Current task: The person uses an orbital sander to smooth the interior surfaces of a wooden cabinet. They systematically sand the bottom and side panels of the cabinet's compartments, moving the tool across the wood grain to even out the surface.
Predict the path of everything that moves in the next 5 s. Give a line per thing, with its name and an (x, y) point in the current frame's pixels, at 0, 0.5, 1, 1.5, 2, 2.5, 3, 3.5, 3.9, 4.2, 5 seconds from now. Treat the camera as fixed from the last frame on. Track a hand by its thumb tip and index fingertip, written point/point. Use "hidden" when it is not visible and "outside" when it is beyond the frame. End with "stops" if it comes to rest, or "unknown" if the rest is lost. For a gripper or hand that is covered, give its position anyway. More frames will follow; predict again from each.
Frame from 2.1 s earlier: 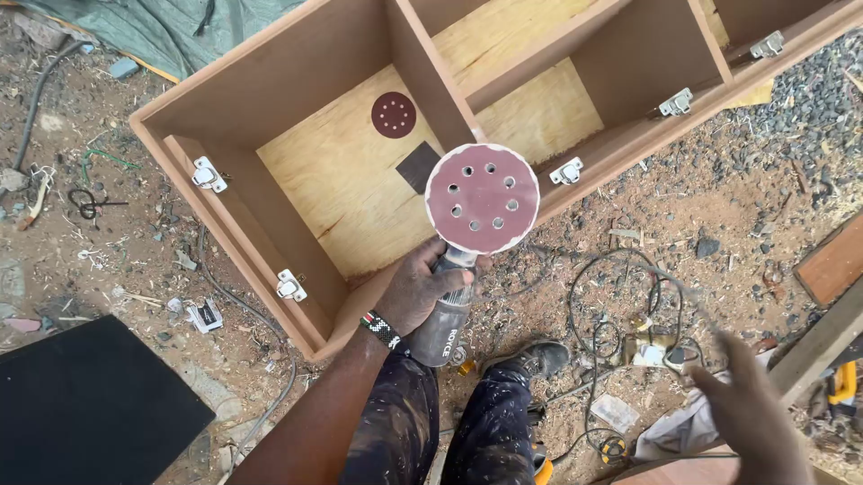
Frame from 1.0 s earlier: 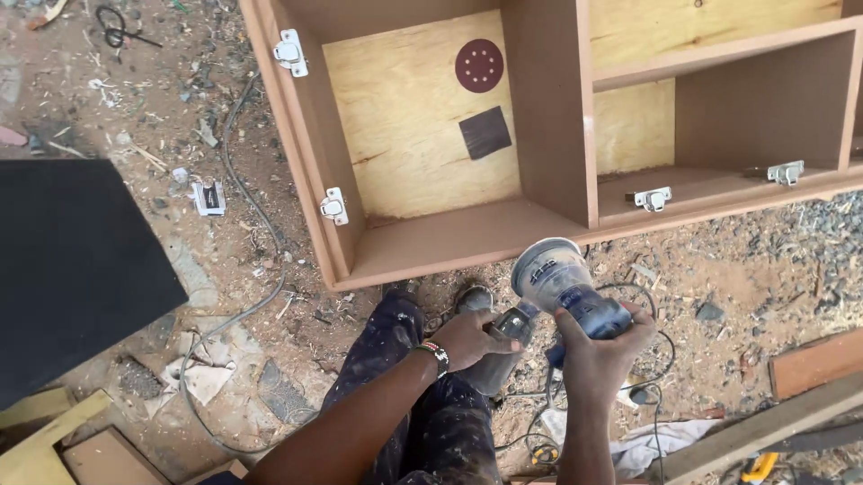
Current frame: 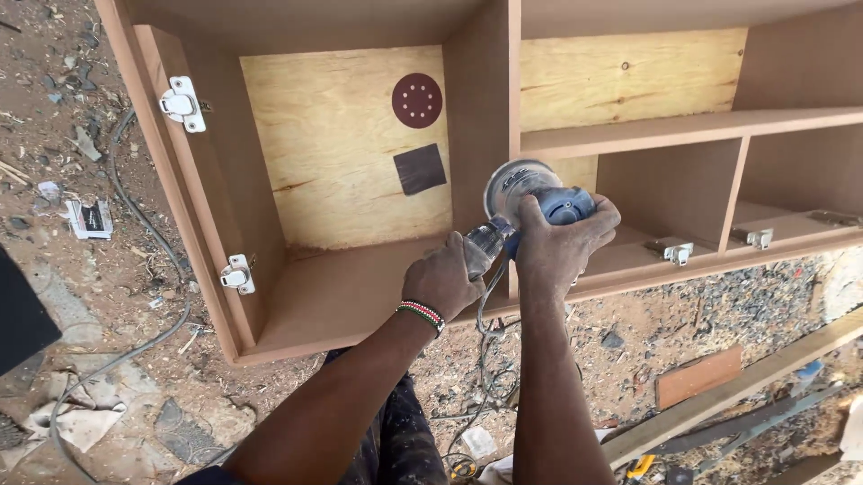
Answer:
blue and gray orbital sander: (533, 212) (543, 94) (557, 57) (570, 25) (569, 36) (533, 45) (499, 224) (507, 106) (544, 82) (540, 11) (539, 18)
left hand: (480, 283)/(454, 240) (505, 196)/(472, 162) (513, 140)/(487, 122) (595, 127)/(553, 65) (574, 166)/(528, 114) (531, 222)/(525, 228) (449, 228)/(474, 225) (537, 105)/(494, 76) (587, 74)/(545, 60) outside (589, 3)/outside
right hand: (529, 204)/(589, 201) (542, 81)/(601, 62) (586, 35)/(632, 30) outside/(619, 15) (618, 10)/(641, 6) (544, 63)/outside (509, 271)/(471, 235) (502, 135)/(525, 38) (543, 105)/(582, 48) (545, 20)/outside (537, 42)/outside

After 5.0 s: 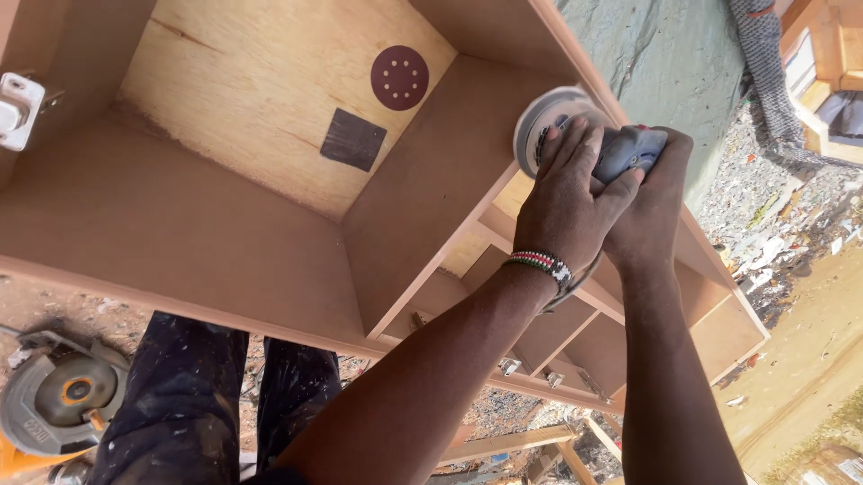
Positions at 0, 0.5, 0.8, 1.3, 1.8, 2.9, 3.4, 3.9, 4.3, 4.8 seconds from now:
blue and gray orbital sander: (593, 145) (433, 318) (503, 224) (381, 305) (419, 308) (414, 337) (401, 340) (483, 246) (402, 325) (406, 339)
left hand: (641, 177)/(600, 128) (449, 372)/(421, 323) (552, 248)/(515, 191) (385, 292)/(380, 267) (449, 353)/(428, 293) (442, 388)/(412, 332) (428, 391)/(398, 338) (535, 291)/(505, 246) (429, 370)/(403, 320) (433, 390)/(414, 337)
right hand: (580, 164)/(645, 140) (426, 369)/(449, 320) (506, 250)/(528, 214) (356, 350)/(356, 274) (421, 360)/(426, 302) (419, 373)/(418, 345) (411, 378)/(400, 347) (496, 278)/(517, 248) (400, 369)/(416, 329) (402, 380)/(422, 341)

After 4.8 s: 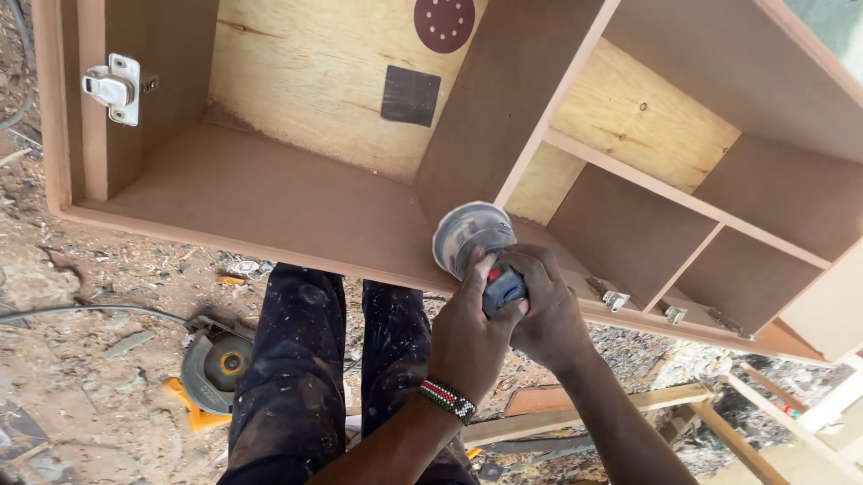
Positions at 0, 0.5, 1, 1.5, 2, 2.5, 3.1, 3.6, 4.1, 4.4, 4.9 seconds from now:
blue and gray orbital sander: (485, 260) (485, 258) (528, 233) (541, 219) (529, 244) (519, 222) (669, 30) outside (647, 23) (615, 30) (627, 76)
left hand: (521, 301)/(493, 255) (515, 307)/(491, 254) (603, 298)/(569, 240) (636, 311)/(582, 244) (613, 339)/(561, 280) (558, 314)/(486, 238) (766, 156)/(686, 71) (743, 151)/(667, 70) (572, 196)/(507, 146) (563, 199)/(506, 180) (538, 223)/(511, 192)
right hand: (490, 306)/(504, 261) (486, 297)/(503, 263) (556, 280)/(556, 279) (574, 221)/(568, 237) (557, 244)/(553, 259) (496, 236)/(552, 235) (708, 27)/(693, 36) outside/(732, 13) (653, 12)/(715, 23) (617, 22)/(683, 20) (631, 59)/(698, 71)

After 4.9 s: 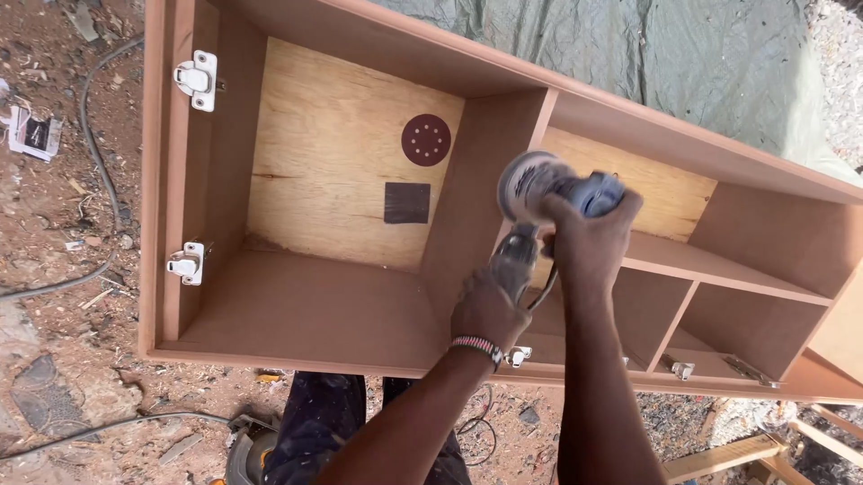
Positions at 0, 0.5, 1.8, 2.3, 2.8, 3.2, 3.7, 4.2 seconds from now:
blue and gray orbital sander: (556, 195) (510, 236) (559, 129) (501, 298) (493, 121) (448, 294) (461, 280) (445, 190)
left hand: (514, 310)/(489, 284) (510, 362)/(475, 336) (534, 254)/(504, 234) (496, 408)/(468, 379) (572, 246)/(568, 250) (567, 376)/(559, 396) (557, 384)/(534, 396) (505, 272)/(468, 241)
right hand: (544, 196)/(600, 195) (490, 250)/(544, 232) (552, 129)/(610, 111) (476, 326)/(527, 291) (457, 131)/(491, 73) (406, 342)/(420, 290) (425, 304)/(435, 261) (424, 191)/(438, 151)

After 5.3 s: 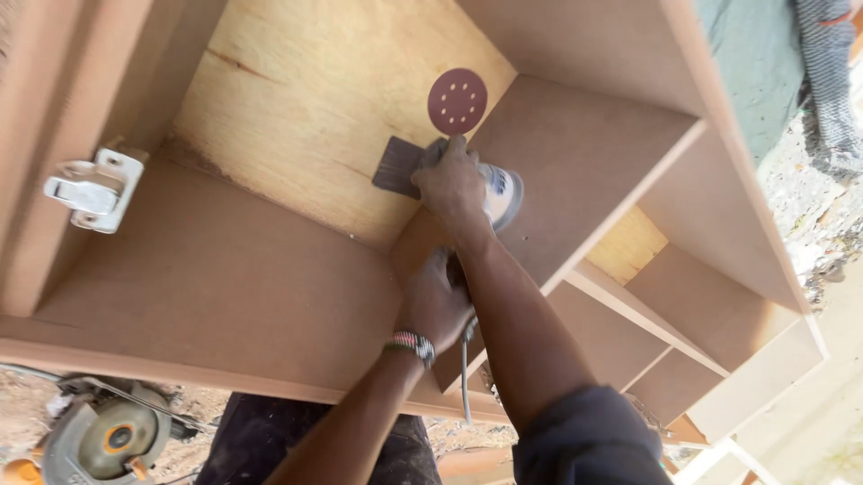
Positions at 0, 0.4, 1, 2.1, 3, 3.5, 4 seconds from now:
blue and gray orbital sander: (475, 191) (562, 277) (705, 213) (679, 249) (483, 360) (465, 410) (545, 302)
left hand: (463, 292)/(463, 248) (536, 429)/(513, 402) (584, 305)/(582, 259) (533, 338)/(571, 275) (360, 393)/(343, 331) (345, 427)/(349, 352) (405, 338)/(401, 250)
right hand: (418, 192)/(449, 153) (517, 298)/(569, 240) (726, 221)/(759, 232) (711, 241)/(721, 260) (536, 377)/(530, 397) (510, 434)/(495, 444) (608, 313)/(576, 335)

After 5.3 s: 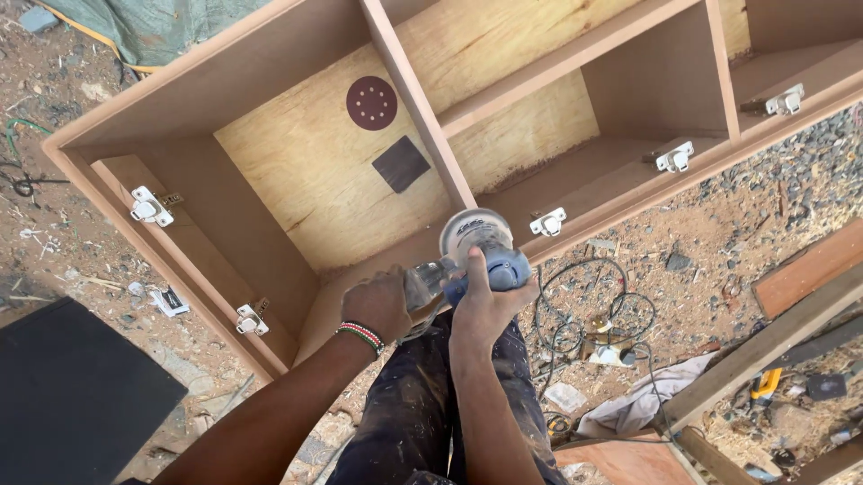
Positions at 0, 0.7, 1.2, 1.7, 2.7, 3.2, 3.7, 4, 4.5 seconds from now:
blue and gray orbital sander: (480, 260) (477, 117) (668, 15) (499, 110) (529, 108) (531, 88) (501, 99) (562, 95) (648, 55)
left hand: (408, 311)/(399, 282) (487, 237)/(447, 204) (658, 141)/(618, 122) (542, 201)/(507, 198) (567, 203)/(535, 203) (579, 186)/(531, 180) (553, 193)/(513, 188) (602, 187)/(561, 183) (561, 150)/(550, 137)
right hand: (474, 248)/(521, 266) (455, 122)/(507, 90) (664, 18)/outside (481, 145)/(518, 77) (514, 124)/(554, 65) (512, 110)/(552, 49) (481, 130)/(512, 71) (554, 117)/(592, 58) (658, 61)/(704, 40)

